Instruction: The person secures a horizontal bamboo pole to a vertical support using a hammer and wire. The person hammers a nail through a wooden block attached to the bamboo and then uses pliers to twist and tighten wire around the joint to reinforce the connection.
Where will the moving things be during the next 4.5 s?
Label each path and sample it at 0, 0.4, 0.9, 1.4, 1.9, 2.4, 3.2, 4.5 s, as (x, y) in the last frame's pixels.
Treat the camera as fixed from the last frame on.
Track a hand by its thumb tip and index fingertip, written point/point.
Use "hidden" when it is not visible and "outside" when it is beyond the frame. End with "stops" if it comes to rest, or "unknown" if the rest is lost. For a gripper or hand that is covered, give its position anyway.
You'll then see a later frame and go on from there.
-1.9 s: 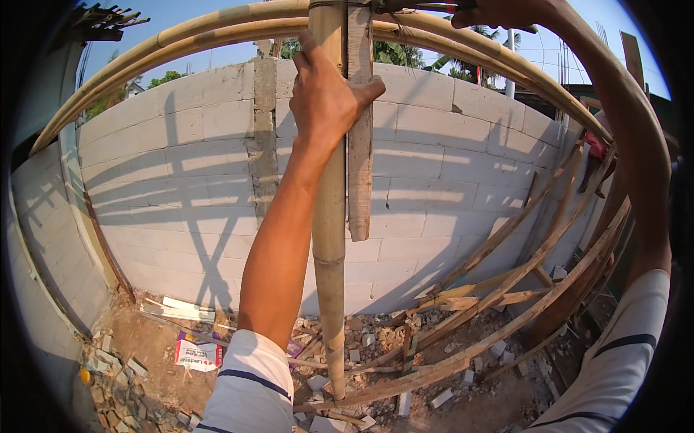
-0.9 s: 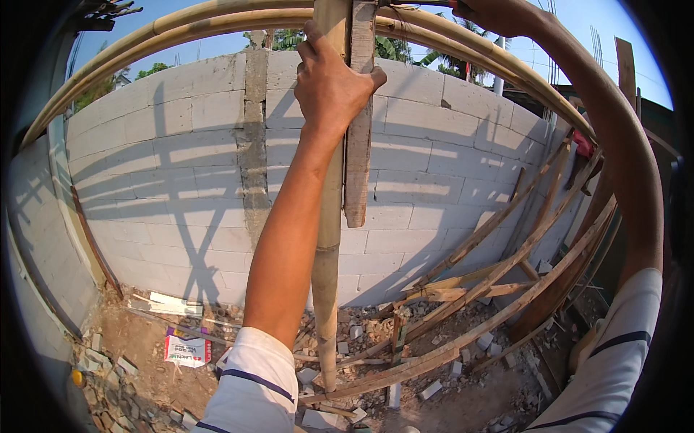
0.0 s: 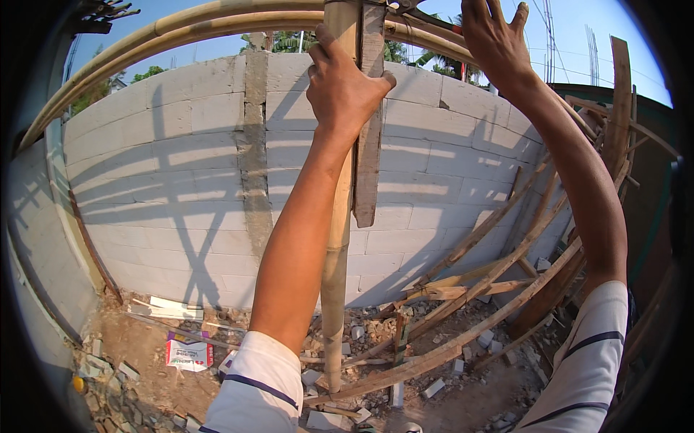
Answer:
pincers with black and orange handles: (447, 24) (453, 29) (452, 18) (444, 12) (464, 23) (474, 35) (475, 29) (440, 39)
left hand: (382, 77)/(317, 26) (392, 76)/(322, 27) (388, 75)/(321, 25) (383, 78)/(314, 30) (422, 24)/outside (453, 13)/outside (458, 20)/(455, 21) (380, 60)/(326, 28)
right hand: (476, 25)/outside (482, 45)/(475, 23) (465, 34)/(472, 13) (483, 43)/(468, 22) (470, 36)/(476, 42) (480, 38)/(465, 29) (489, 54)/(486, 56) (480, 60)/(477, 46)

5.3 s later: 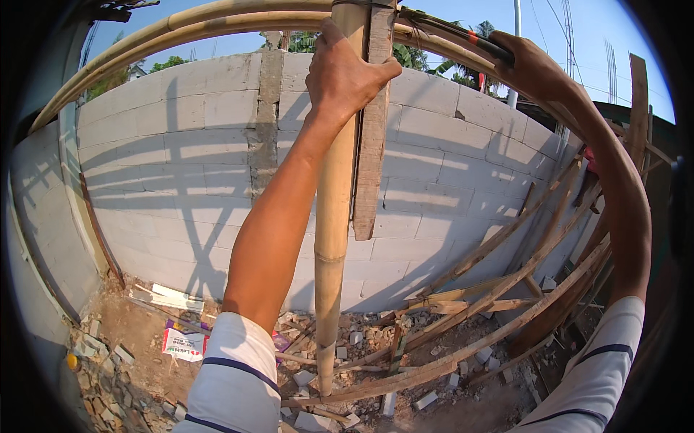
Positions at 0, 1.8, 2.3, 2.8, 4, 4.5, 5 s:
pincers with black and orange handles: (464, 34) (513, 60) (434, 296) (350, 425) outside (258, 412) (265, 415)
looped bundle of dark tie wire: hidden hidden (227, 387) (227, 387) (225, 402) (235, 405) (241, 411)
left hand: (393, 69)/(337, 35) (385, 0)/outside unknown
right hand: (494, 60)/(491, 49) (506, 85)/(505, 90) (424, 314)/(420, 322) (355, 431)/outside outside (252, 426)/(256, 423) (258, 429)/(262, 428)

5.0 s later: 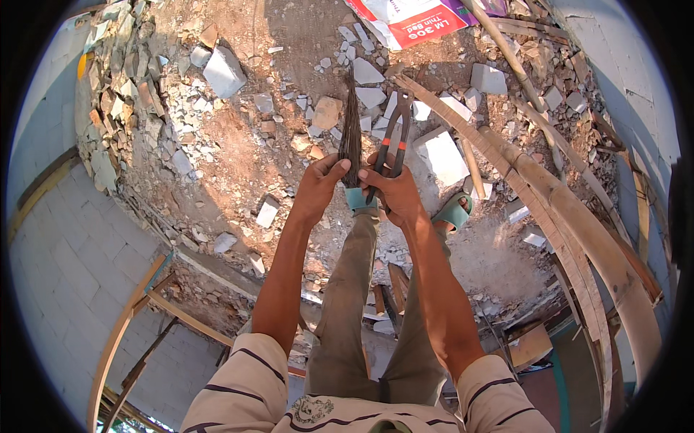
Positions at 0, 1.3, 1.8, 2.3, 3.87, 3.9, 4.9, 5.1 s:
pincers with black and orange handles: (396, 137) (427, 184) (431, 188) (428, 194) hidden hidden hidden hidden
looped bundle of dark tie wire: (351, 132) (392, 189) (393, 189) (390, 197) hidden hidden hidden (443, 404)
left hand: (347, 160)/(355, 160) (391, 216)/(392, 213) (395, 219)/(394, 213) (397, 229)/(393, 219) (441, 182)/(440, 149) (439, 180)/(437, 147) (321, 150)/(296, 123) unknown
right hand: (360, 172)/(367, 163) (397, 226)/(401, 213) (402, 229)/(406, 214) (402, 233)/(406, 220) (507, 314)/(517, 283) (506, 316)/(517, 285) unknown

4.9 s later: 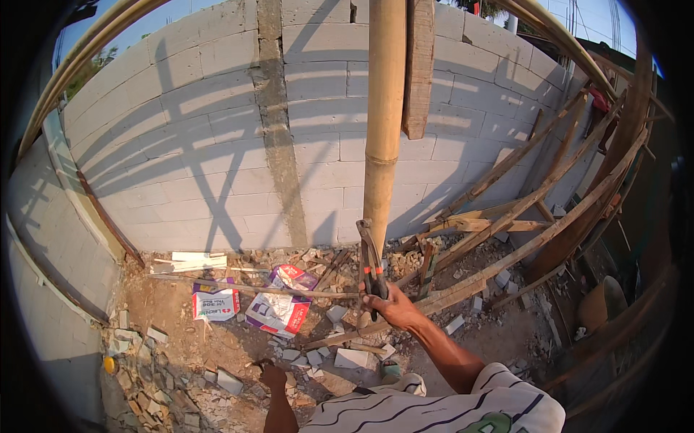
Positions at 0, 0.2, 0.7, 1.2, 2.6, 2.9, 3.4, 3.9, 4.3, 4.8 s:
pincers with black and orange handles: (372, 265) (393, 236) (443, 220) (483, 244) (483, 229) (531, 119) (405, 7) (444, 25) (451, 17) (427, 5)
thin length of tie wire: hidden (325, 282) (413, 279) (429, 290) (433, 249) (496, 117) (385, 35) (410, 37) (416, 36) (392, 42)
left hand: (279, 367)/(268, 365) (285, 320)/(261, 306) (406, 297)/(402, 284) (404, 307)/(405, 318) (396, 288)/(392, 264) (310, 124)/(296, 90) (330, 56)/(320, 55) (318, 36)/(307, 50) (361, 33)/(366, 39) (380, 31)/(389, 41)
right hand: (363, 300)/(361, 291) (385, 275)/(380, 266) (424, 255)/(420, 247) (462, 254)/(458, 255) (483, 248)/(485, 246) (525, 135)/(527, 139) (399, 35)/(401, 39) (436, 58)/(435, 59) (426, 42)/(422, 45) (406, 35)/(409, 41)

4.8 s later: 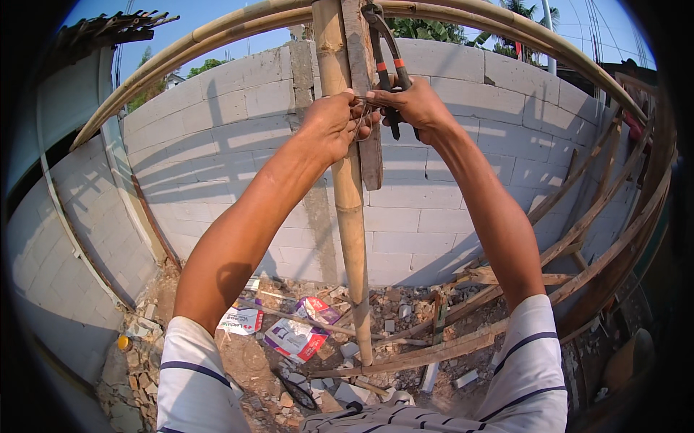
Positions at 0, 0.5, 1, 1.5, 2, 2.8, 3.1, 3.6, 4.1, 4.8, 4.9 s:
pincers with black and orange handles: (388, 60) (413, 64) (391, 63) (391, 60) (405, 57) (377, 83) (382, 75) (388, 79) (356, 121) (345, 131) (346, 129)
thin length of tie wire: (360, 102) (380, 86) (367, 96) (372, 95) (379, 91) (369, 96) (366, 90) (366, 87) (363, 85) (366, 86) (359, 83)
left hand: (349, 93)/(359, 100) (277, 105)/(279, 109) (370, 91)/(373, 97) (375, 91)/(379, 103) (374, 82)/(376, 92) (377, 84)/(377, 86) (360, 96)/(358, 94) (343, 88)/(340, 89) (348, 65)/(350, 63) (443, 62)/(433, 57) (454, 36)/(449, 32)
right hand: (369, 93)/(377, 98) (391, 93)/(394, 95) (379, 89)/(381, 95) (375, 90)/(377, 92) (392, 73)/(394, 85) (390, 94)/(390, 86) (391, 90)/(393, 85) (389, 92)/(394, 92) (379, 125)/(382, 111) (374, 117)/(372, 105) (375, 114)/(378, 104)

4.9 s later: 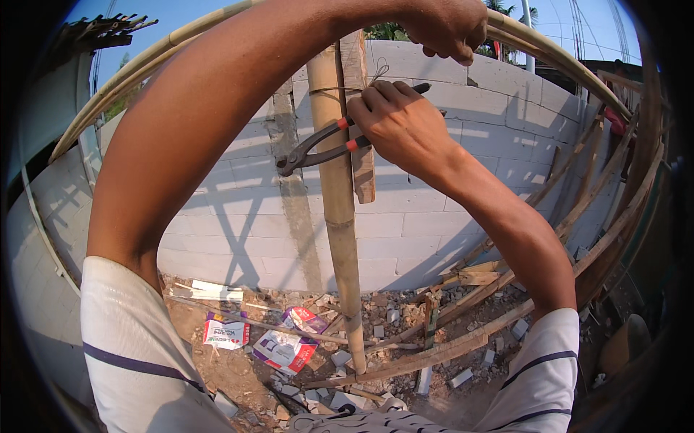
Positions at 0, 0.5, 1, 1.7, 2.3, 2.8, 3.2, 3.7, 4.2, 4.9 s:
pincers with black and orange handles: (337, 139) (340, 92) (390, 32) (498, 60) (446, 70) (432, 69) (443, 72) (453, 89) (447, 87) (439, 79)
thin length of tie wire: (351, 89) (344, 94) (368, 87) (366, 88) (374, 88) (369, 86) (376, 83) (381, 85) (378, 88) (368, 88)
left hand: (459, 40)/(451, 36) (267, 69)/(270, 76) (391, 99)/(403, 102) (385, 86)/(397, 98) (411, 100)/(411, 106) (433, 97)/(400, 95) (441, 102)/(415, 91) (459, 102)/(460, 98) (426, 75)/(453, 65) (413, 52)/(432, 58)
right hand: (369, 122)/(372, 111) (383, 90)/(379, 83) (385, 70)/(390, 78) (496, 81)/(512, 97) (488, 68)/(483, 51) (479, 58)/(467, 36) (484, 65)/(467, 45) (485, 126)/(493, 109) (466, 103)/(473, 109) (500, 83)/(456, 44)

